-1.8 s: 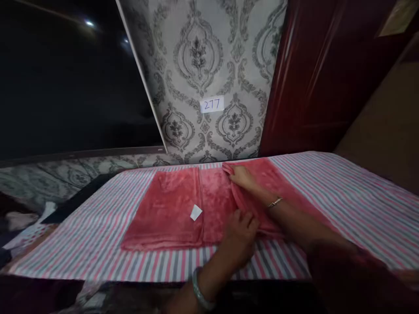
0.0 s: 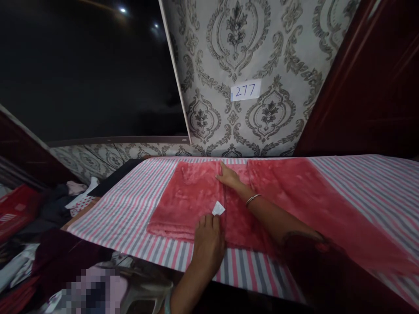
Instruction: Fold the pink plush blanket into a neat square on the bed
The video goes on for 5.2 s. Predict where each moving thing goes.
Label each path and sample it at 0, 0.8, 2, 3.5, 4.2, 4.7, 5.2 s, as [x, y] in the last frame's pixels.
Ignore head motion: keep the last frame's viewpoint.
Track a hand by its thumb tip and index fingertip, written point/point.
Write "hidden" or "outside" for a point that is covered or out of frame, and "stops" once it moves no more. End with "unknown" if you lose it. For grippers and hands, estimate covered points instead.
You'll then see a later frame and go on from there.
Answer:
pink plush blanket: [249, 205] [250, 200] [254, 206] [208, 205] [263, 202] [295, 210] [294, 208]
left hand: [217, 231]/[221, 221] [225, 229]/[227, 209] [165, 212]/[161, 204] unknown
right hand: [217, 175]/[220, 162] [211, 180]/[213, 170] [262, 224]/[254, 204] [173, 231]/[166, 211] [204, 208]/[196, 178] [384, 235]/[395, 224] [388, 232]/[388, 215]

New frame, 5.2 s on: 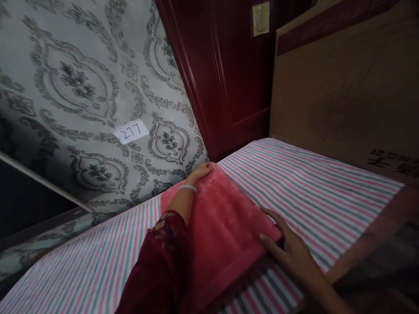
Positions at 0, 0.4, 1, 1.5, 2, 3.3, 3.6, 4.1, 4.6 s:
pink plush blanket: [219, 231] [219, 231] [219, 229] [223, 233] [192, 223] [168, 262] [166, 264] [164, 266] [176, 252]
left hand: [214, 168]/[214, 170] [212, 167]/[211, 166] [214, 170]/[214, 170] [218, 172]/[211, 174] [163, 144]/[162, 146] outside outside outside [152, 218]/[149, 208]
right hand: [260, 232]/[260, 209] [262, 233]/[260, 210] [265, 229]/[264, 219] [261, 228]/[263, 212] [250, 223]/[248, 211] [241, 287]/[229, 270] [234, 253]/[236, 232] [227, 263]/[230, 236] [170, 205]/[173, 193]

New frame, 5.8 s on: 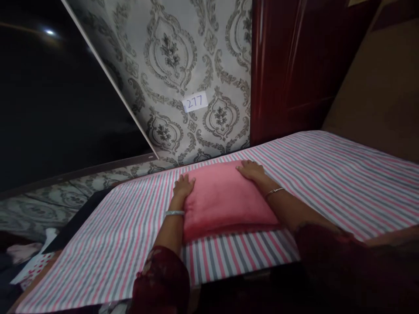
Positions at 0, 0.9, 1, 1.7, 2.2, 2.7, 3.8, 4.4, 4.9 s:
pink plush blanket: [224, 199] [223, 197] [225, 196] [224, 196] [224, 196] [222, 197] [233, 222] stops
left hand: [193, 179]/[187, 176] [186, 205]/[183, 197] [184, 205]/[181, 197] [224, 218]/[214, 195] [221, 223]/[213, 201] [182, 238]/[195, 218] [186, 179]/[185, 186] [218, 191]/[213, 180] [204, 186]/[198, 179]
right hand: [237, 167]/[241, 163] [259, 189]/[256, 178] [260, 187]/[259, 175] [235, 213]/[231, 192] [242, 220]/[235, 200] [276, 223]/[256, 203] [246, 166]/[244, 171] [221, 185]/[216, 178] [236, 174]/[236, 173]

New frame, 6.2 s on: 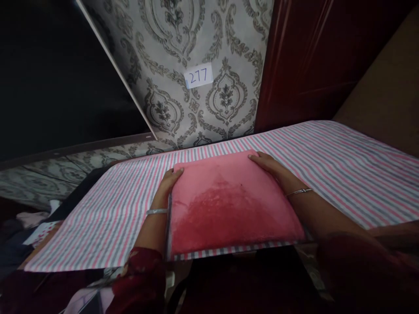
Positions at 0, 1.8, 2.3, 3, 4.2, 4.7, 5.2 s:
pink plush blanket: [226, 202] [216, 178] [218, 179] [220, 190] [220, 181] [220, 179] [221, 186]
right hand: [248, 156]/[251, 155] [255, 169]/[254, 165] [260, 172]/[259, 168] [269, 178]/[264, 171] [271, 166]/[263, 164] [256, 142]/[250, 154] [247, 160]/[251, 151]

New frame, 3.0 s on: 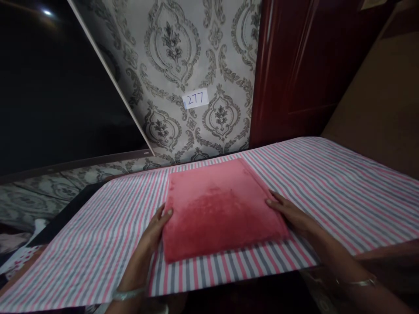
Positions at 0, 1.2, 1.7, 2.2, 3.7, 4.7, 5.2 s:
pink plush blanket: [218, 208] [218, 199] [217, 197] [219, 202] [214, 205] [214, 206] [217, 205]
left hand: [172, 207]/[171, 200] [160, 193]/[162, 187] [173, 173]/[175, 174] unknown
right hand: [266, 195]/[261, 187] [267, 183]/[259, 181] [251, 160]/[246, 170] [244, 176]/[248, 167] [238, 169]/[239, 163] [263, 204]/[257, 191] [273, 213]/[271, 196]

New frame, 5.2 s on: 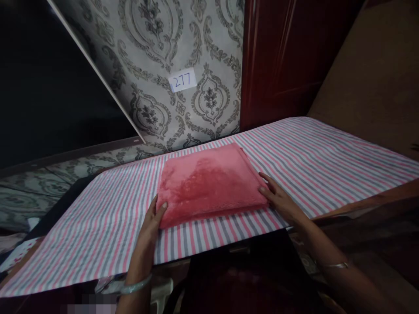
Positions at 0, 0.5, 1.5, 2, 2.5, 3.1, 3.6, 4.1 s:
left hand: [167, 201]/[161, 193] [166, 222]/[161, 208] [164, 218]/[160, 211] [161, 222]/[160, 219] [164, 217]/[162, 217] [171, 180]/[165, 170] [184, 158]/[181, 159] [183, 160]/[180, 161]
right hand: [258, 185]/[258, 172] [265, 202]/[264, 184] [258, 199]/[261, 185] [268, 199]/[264, 193] [264, 195]/[262, 193] [251, 150]/[247, 147] [230, 147]/[231, 146] [235, 146]/[236, 147]

